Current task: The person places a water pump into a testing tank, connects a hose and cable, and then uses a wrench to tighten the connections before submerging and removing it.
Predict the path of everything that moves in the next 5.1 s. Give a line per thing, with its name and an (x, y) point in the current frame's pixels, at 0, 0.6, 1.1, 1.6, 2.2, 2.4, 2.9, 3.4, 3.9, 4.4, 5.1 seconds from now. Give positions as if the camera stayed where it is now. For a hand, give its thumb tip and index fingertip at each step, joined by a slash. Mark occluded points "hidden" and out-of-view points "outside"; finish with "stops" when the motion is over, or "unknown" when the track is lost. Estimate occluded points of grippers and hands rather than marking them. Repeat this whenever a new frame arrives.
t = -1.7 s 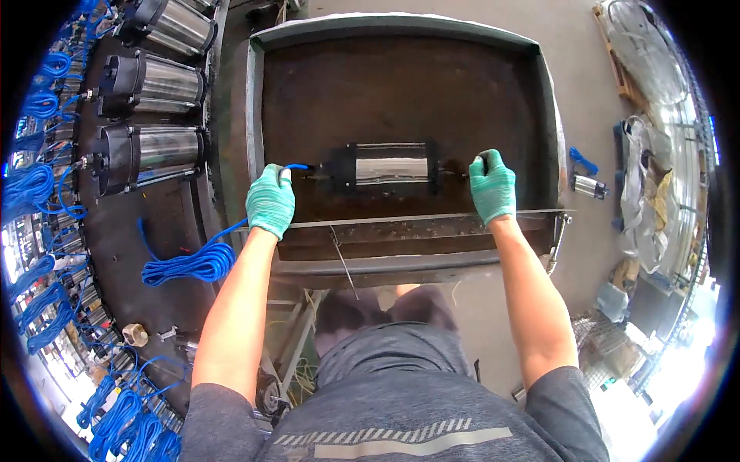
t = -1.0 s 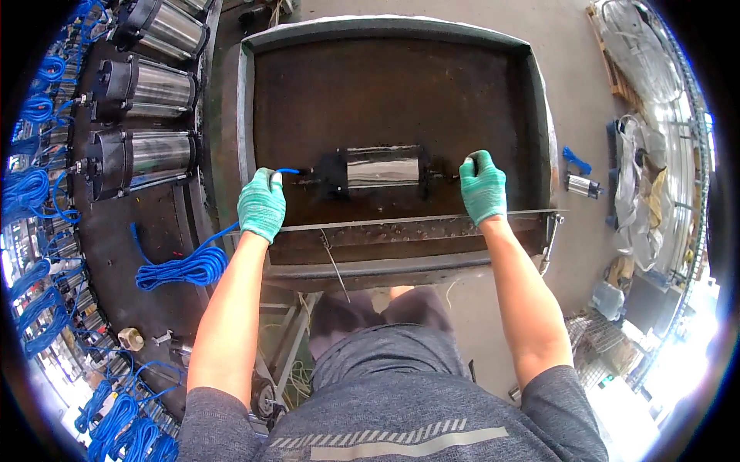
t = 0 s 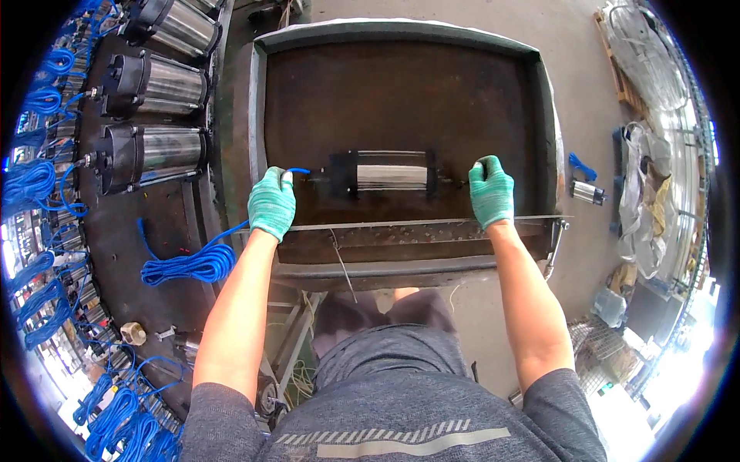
steel water pump with black ends: (385, 172) (384, 170) (354, 190) (349, 278) (385, 275) (384, 271) (383, 271) (383, 271) (383, 271) (386, 266) (385, 274)
metal lifting hook: (464, 182) (469, 181) (508, 196) (513, 279) (506, 291) (502, 293) (548, 307) (507, 290) hidden hidden hidden
metal T-handle air fitting: hidden hidden (274, 265) (274, 265) (274, 265) (274, 265) (274, 265) (274, 265) (274, 265) (298, 247) (302, 279)
metal T-handle wrench: (446, 180) (446, 180) (446, 180) (446, 180) (446, 180) (446, 180) (446, 180) (446, 180) (446, 180) (469, 259) (471, 268)
left hand: (287, 172)/(282, 175) (282, 171)/(280, 173) (180, 226)/(190, 225) (184, 316)/(192, 307) (238, 305)/(243, 300) (237, 314)/(243, 306) (241, 324)/(222, 306) (288, 319)/(278, 304) (289, 277)/(273, 253) (290, 258)/(294, 240) (292, 300)/(288, 281)
right hand: (478, 163)/(480, 165) (484, 160)/(485, 161) (544, 162)/(537, 161) (549, 250)/(542, 248) (533, 266)/(531, 264) (522, 281)/(518, 281) (569, 302)/(566, 289) (519, 303)/(521, 296) (510, 264)/(517, 256) (470, 261)/(468, 247) (463, 275)/(462, 255)

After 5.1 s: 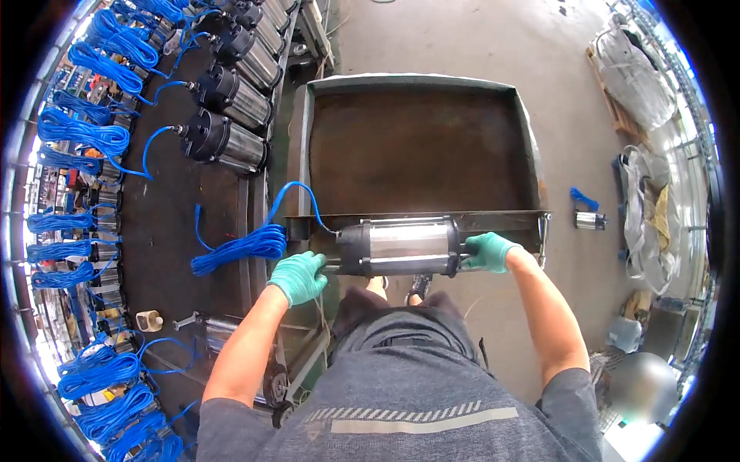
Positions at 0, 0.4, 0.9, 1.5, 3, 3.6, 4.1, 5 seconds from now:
metal T-handle air fitting: (331, 264) (328, 264) (329, 261) (329, 260) (327, 259) (319, 260) (298, 226) (302, 226)
left hand: (321, 277)/(319, 263) (321, 270)/(321, 260) (321, 274)/(322, 257) (321, 275)/(324, 249) (318, 263)/(322, 246) (307, 255)/(311, 265) (284, 224)/(291, 234) (235, 244)/(249, 247)
right hand: (465, 267)/(464, 252) (469, 262)/(473, 260) (469, 248)/(476, 251) (478, 245)/(490, 258) (478, 244)/(478, 265) (478, 243)/(477, 263) (483, 245)/(477, 249) (474, 251)/(471, 239)

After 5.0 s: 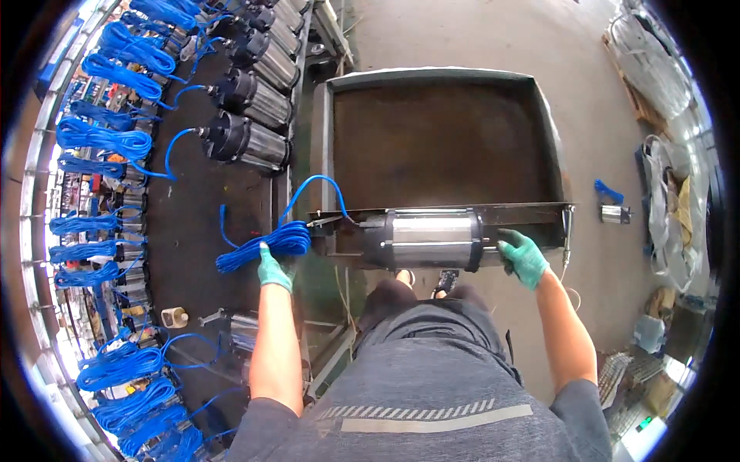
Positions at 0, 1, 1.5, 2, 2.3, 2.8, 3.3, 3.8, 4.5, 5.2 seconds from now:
steel water pump with black ends: (423, 239) (421, 238) (421, 238) (419, 237) (419, 237) (420, 243) (331, 279) (270, 283) (274, 277) (257, 286)
coiled blue cable: (264, 246) (208, 278) (163, 284) (171, 293) (171, 296) (140, 238) (74, 335) (102, 343) (80, 307) (101, 305)
metal T-handle wrench: (495, 247) (485, 247) (486, 248) (563, 224) hidden hidden hidden hidden hidden hidden
left hand: (260, 241)/(274, 244) (194, 280)/(208, 256) (160, 273)/(169, 247) (158, 279)/(175, 259) (159, 284)/(176, 263) (127, 222)/(142, 206) (57, 323)/(68, 301) (139, 316)/(141, 312) (97, 301)/(105, 280) (117, 310)/(120, 306)
right hand: (498, 244)/(494, 232) (494, 248)/(489, 237) (494, 256)/(488, 243) (562, 231)/(565, 231) (548, 235)/(557, 228) (467, 239)/(474, 221) (375, 262)/(380, 262) (296, 251)/(303, 275) (305, 250)/(313, 274) (283, 258)/(305, 278)

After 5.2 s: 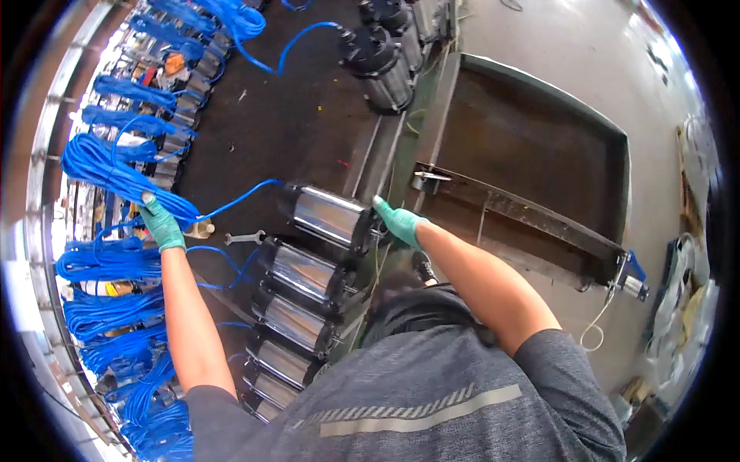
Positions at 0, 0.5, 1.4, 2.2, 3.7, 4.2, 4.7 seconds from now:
metal water testing tank: (526, 171) (526, 171) (526, 171) (531, 170) (538, 84) stops
left hand: (143, 191)/(145, 190) (145, 177)/(146, 185) (398, 187)/(389, 168) (476, 145)/(464, 154) (505, 51)/(490, 58) (507, 47)/(494, 54) (443, 37)/(430, 41)
right hand: (374, 197)/(379, 227) (400, 220)/(408, 231) (425, 224)/(440, 193) (598, 203)/(598, 212) (604, 95)/(606, 109) stops

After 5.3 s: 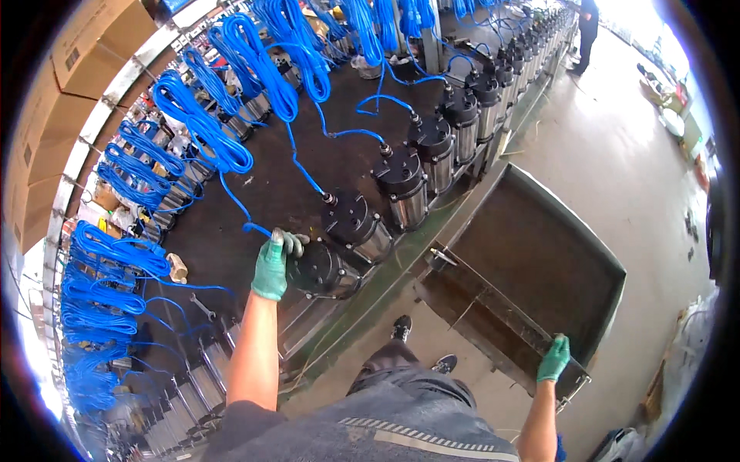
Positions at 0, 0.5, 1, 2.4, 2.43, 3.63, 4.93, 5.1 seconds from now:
steel water pump with black ends: (320, 271) (386, 329) (482, 320) (485, 320) (485, 322) (490, 322) (464, 299) (462, 298)
coiled blue cable: (202, 121) (202, 121) (202, 121) (267, 224) (280, 228) (306, 242) stops
left hand: (276, 230)/(289, 253) (345, 284)/(352, 319) (438, 269)/(447, 288) (276, 253)/(266, 241) (288, 251)/(275, 242) (457, 302)/(457, 291) (453, 303)/(451, 284) (451, 304)/(449, 284)
right hand: (560, 335)/(554, 336) (437, 320)/(416, 323) (528, 323)/(515, 324) (529, 324)/(517, 327) (527, 325)/(516, 332) (534, 349)/(530, 353) (530, 376)/(534, 369) (531, 365)/(536, 359)

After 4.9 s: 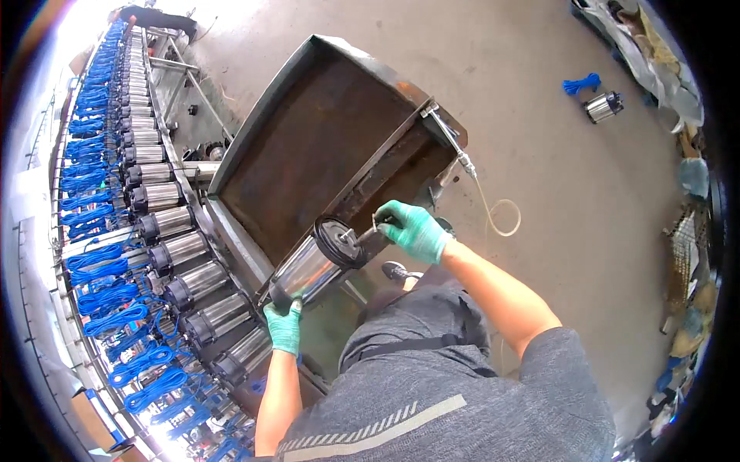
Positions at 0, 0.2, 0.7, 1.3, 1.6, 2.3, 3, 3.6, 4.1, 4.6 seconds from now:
metal T-handle wrench: (372, 229) (357, 226) (351, 228) (357, 225) (355, 223) (363, 223) (359, 223) (361, 222) (358, 226) (359, 228)
right hand: (382, 228)/(377, 218) (367, 226)/(363, 215) (362, 228)/(356, 217) (356, 209)/(369, 216) (355, 208)/(371, 224) (366, 210)/(386, 225) (358, 208)/(372, 221) (360, 210)/(378, 223) (359, 222)/(361, 209) (374, 221)/(359, 213)

